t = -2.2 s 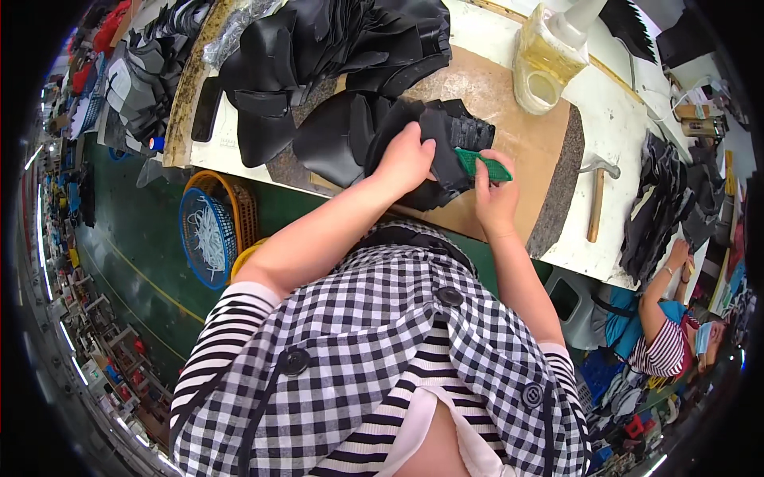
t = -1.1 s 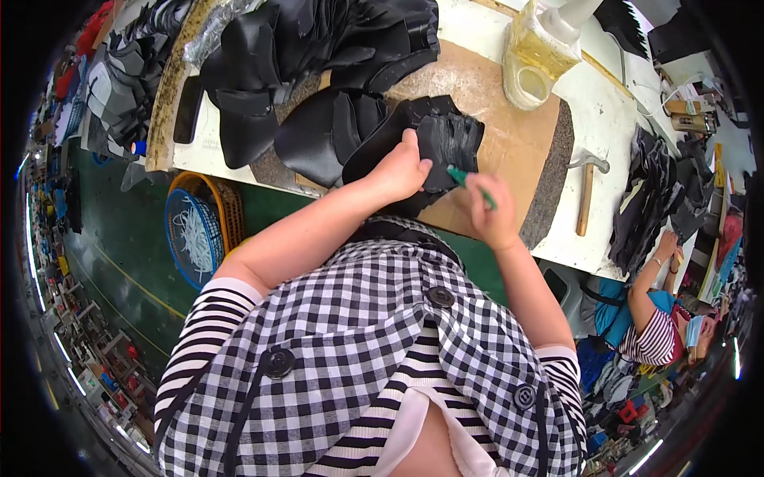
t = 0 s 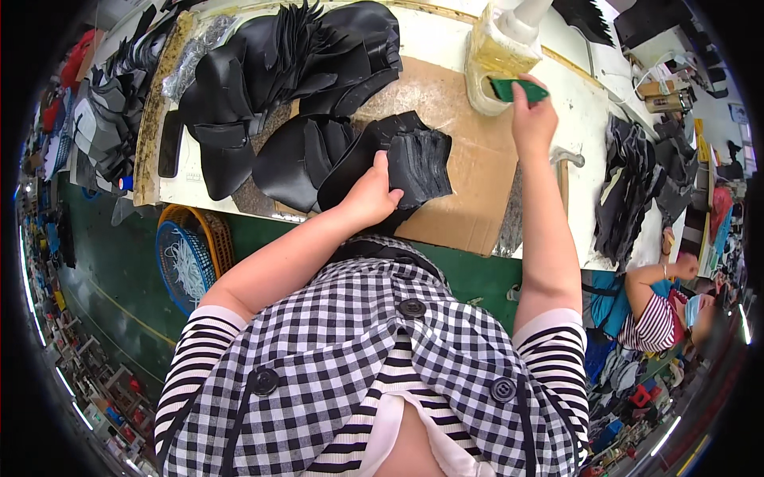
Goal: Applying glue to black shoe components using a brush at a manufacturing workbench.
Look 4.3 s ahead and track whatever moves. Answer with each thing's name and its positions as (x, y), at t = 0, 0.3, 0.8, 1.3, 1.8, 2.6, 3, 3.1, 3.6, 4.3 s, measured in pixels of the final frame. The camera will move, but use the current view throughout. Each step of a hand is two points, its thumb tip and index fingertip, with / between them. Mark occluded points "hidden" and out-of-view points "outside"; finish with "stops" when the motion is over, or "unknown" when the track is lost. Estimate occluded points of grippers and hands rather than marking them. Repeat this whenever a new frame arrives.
green glue brush: (516, 91) (526, 104) (441, 177) (457, 184) (428, 156) (428, 185) (502, 147) (531, 117) (532, 111) (416, 174)
left hand: (399, 192)/(382, 156) (400, 191)/(383, 159) (400, 186)/(386, 163) (400, 188)/(382, 158) (404, 189)/(388, 156) (316, 175)/(317, 169) (394, 173)/(384, 167) (392, 174)/(381, 167) (390, 178)/(379, 174) (392, 186)/(377, 175)
right hand: (517, 89)/(525, 82) (534, 98)/(537, 92) (443, 167)/(440, 156) (464, 179)/(468, 170) (440, 155)/(439, 145) (426, 184)/(426, 174) (500, 145)/(510, 134) (524, 118)/(535, 108) (535, 105)/(539, 99) (424, 167)/(419, 156)

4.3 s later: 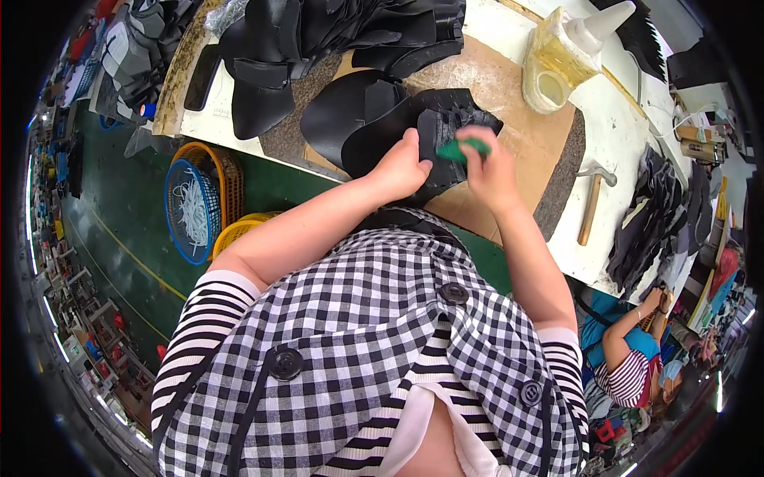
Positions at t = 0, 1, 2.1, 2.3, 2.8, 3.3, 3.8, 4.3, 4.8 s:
green glue brush: (461, 150) (463, 142) (466, 160) (471, 160) (471, 158) (474, 157) (573, 94) (467, 125) (476, 175)
left hand: (429, 159)/(417, 145) (426, 165)/(415, 143) (415, 134)/(399, 118) (423, 142)/(411, 128) (423, 139)/(412, 129) (424, 143)/(413, 132) (421, 152)/(409, 128) stops
right hand: (470, 145)/(468, 133) (472, 141)/(475, 129) (464, 159)/(465, 147) (470, 160)/(474, 147) (470, 159)/(473, 146) (481, 154)/(486, 142) (575, 92)/(582, 88) (469, 127)/(472, 115) (475, 170)/(471, 160)

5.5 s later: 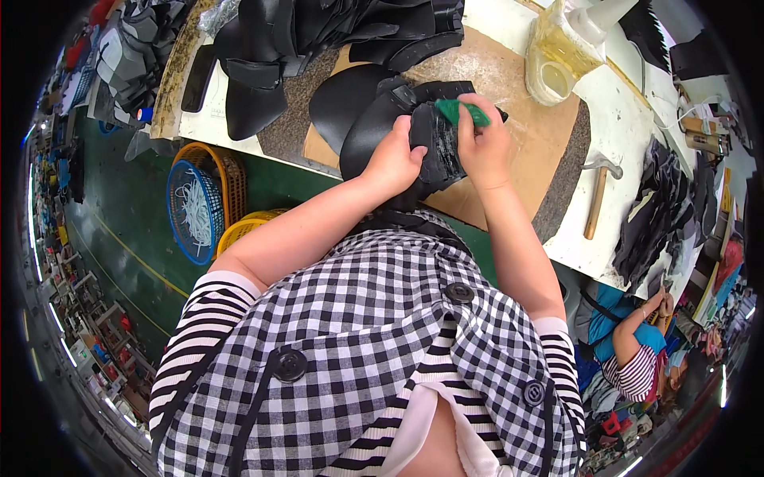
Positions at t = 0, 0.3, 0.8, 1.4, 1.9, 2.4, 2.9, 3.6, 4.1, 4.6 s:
green glue brush: (460, 113) (471, 194) (560, 139) (517, 98) (483, 119) (606, 54) (618, 119) (598, 155) (581, 194) (560, 235)
yellowed glue pot with white cone: (565, 48) (565, 48) (565, 48) (565, 48) (565, 48) (562, 49) (566, 66) (583, 90) stops
large fanned stack of black shoe pieces: (420, 131) (426, 132) (426, 134) (426, 135) (417, 154) (428, 158) (420, 155) (457, 26) (513, 20) (520, 13)
left hand: (424, 150)/(411, 124) (425, 148)/(412, 124) (423, 150)/(411, 124) (420, 158)/(413, 130) (417, 129)/(449, 76) (423, 143)/(432, 115) (425, 140)/(433, 112) outside (511, 5)/outside (435, 5)/outside
right hand: (463, 117)/(466, 105) (469, 189)/(467, 182) (555, 129)/(562, 124) (508, 91)/(510, 93) (469, 128)/(479, 122) (568, 36)/(618, 46) (564, 53)/(609, 73) (572, 134)/(624, 138) (532, 241)/(567, 241) (585, 224)/(588, 207)

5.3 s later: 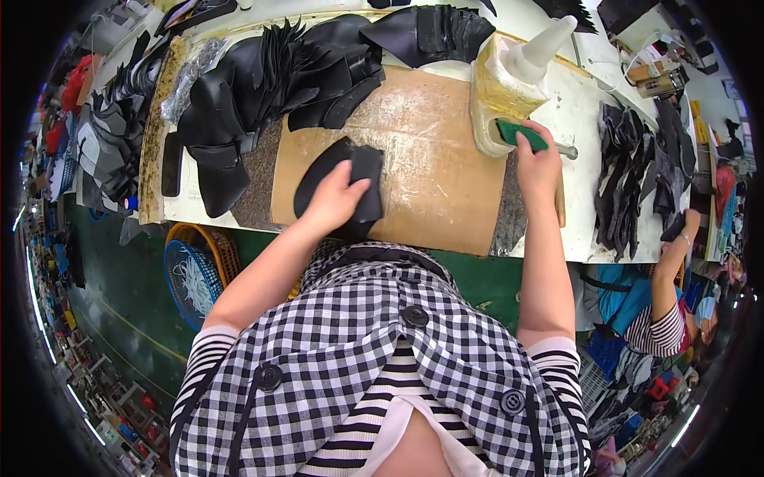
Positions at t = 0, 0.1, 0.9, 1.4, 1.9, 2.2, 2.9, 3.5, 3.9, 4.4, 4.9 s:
green glue brush: (521, 135) (516, 134) (433, 147) (439, 157) (467, 168) (482, 169) (467, 169) (432, 161) (421, 186) (468, 184) (460, 177)
small stack of black shoe pieces: (340, 185) (351, 184) (367, 182) (367, 180) (371, 182) (375, 184) (361, 182) (363, 181) (360, 182) (369, 188) (366, 189)
black leather shoe piece: (221, 180) (221, 180) (221, 180) (221, 180) (221, 180) (210, 179) (369, 187) (368, 188) (366, 189) hidden hidden
left hand: (366, 179)/(361, 170) (380, 175)/(376, 167) (392, 175)/(381, 176) (394, 184)/(384, 177) (400, 182)/(389, 175) (229, 147)/(228, 160) (387, 178)/(383, 175) (385, 177)/(374, 180) (383, 180)/(368, 176) (358, 170)/(349, 168) (249, 101)/(239, 106)
right hand: (520, 138)/(523, 129) (519, 134)/(521, 126) (432, 142)/(432, 133) (437, 154)/(434, 147) (471, 160)/(471, 151) (487, 162)/(486, 149) (475, 163)/(477, 153) (419, 158)/(424, 146) (425, 181)/(424, 171) (469, 185)/(476, 173) (460, 176)/(470, 163)

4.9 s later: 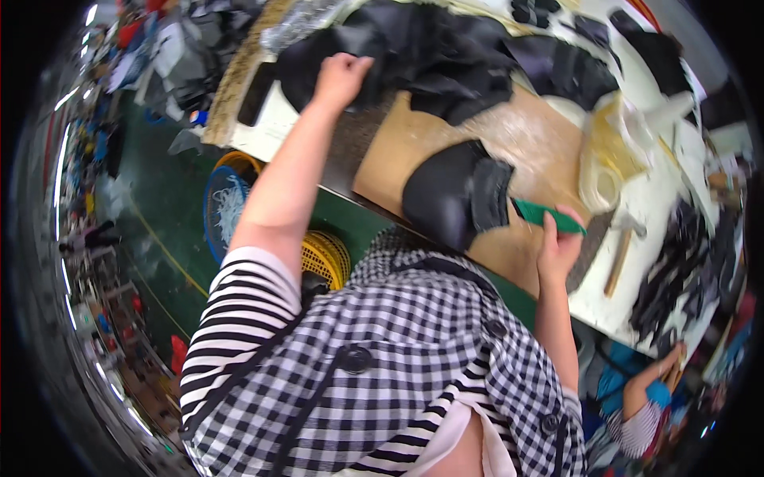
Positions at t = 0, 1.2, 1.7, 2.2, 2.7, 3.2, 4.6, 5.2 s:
green glue brush: (547, 217) (521, 184) (512, 229) (583, 214) (617, 194) (619, 213) (520, 215) (554, 246)
black leather shoe piece: (313, 74) (454, 201) (451, 199) hidden hidden hidden hidden hidden
black leather shoe piece: hidden (309, 86) (309, 86) (312, 71) (292, 84) (444, 196) (452, 201) hidden
left hand: (368, 61)/(354, 61) (475, 200)/(466, 171) (473, 206)/(468, 169) (321, 71)/(322, 78) (285, 80)/(280, 79) (464, 199)/(463, 197) (462, 189)/(449, 188) (450, 182)/(477, 142)
right hand: (548, 217)/(560, 207) (515, 193)/(528, 184) (514, 224)/(523, 216) (586, 215)/(601, 212) (625, 193)/(634, 191) (623, 213)/(632, 213) (516, 210)/(522, 200) (562, 242)/(567, 233)

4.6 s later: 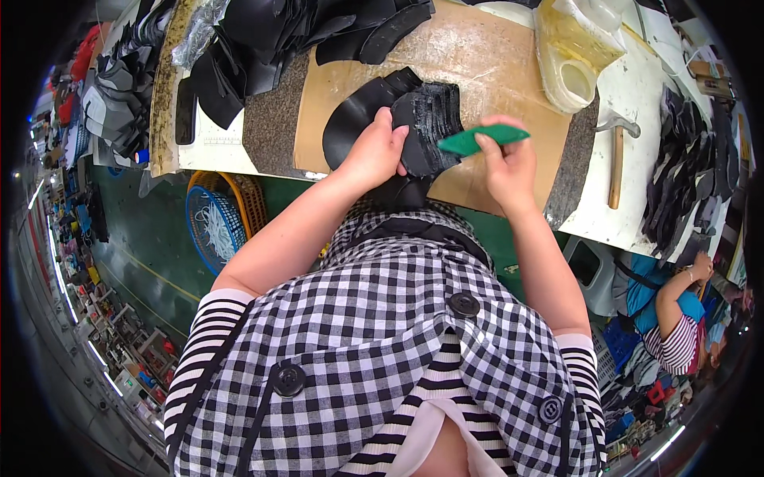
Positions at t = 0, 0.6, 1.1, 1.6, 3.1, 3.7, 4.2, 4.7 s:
green glue brush: (482, 138) (536, 165) (556, 147) (545, 155) (548, 156) (570, 142) (465, 106) (459, 125)
small stack of black shoe pieces: (396, 129) (404, 137) (391, 148) outside (387, 14) stops
black leather shoe piece: (217, 93) (217, 93) (217, 93) (217, 93) (228, 89) (356, 122) (386, 124) (386, 121)
left hand: (409, 129)/(395, 131) (391, 125)/(407, 72) (386, 139)/(398, 106) outside (227, 69)/(225, 73) (381, 130)/(376, 117) (420, 126)/(411, 125) (422, 128)/(414, 129)
right hand: (475, 134)/(478, 121) (543, 159)/(548, 146) (562, 138)/(572, 133) (550, 154)/(559, 146) (554, 155)/(561, 144) (573, 141)/(583, 136) (468, 107)/(477, 95) (465, 127)/(462, 118)

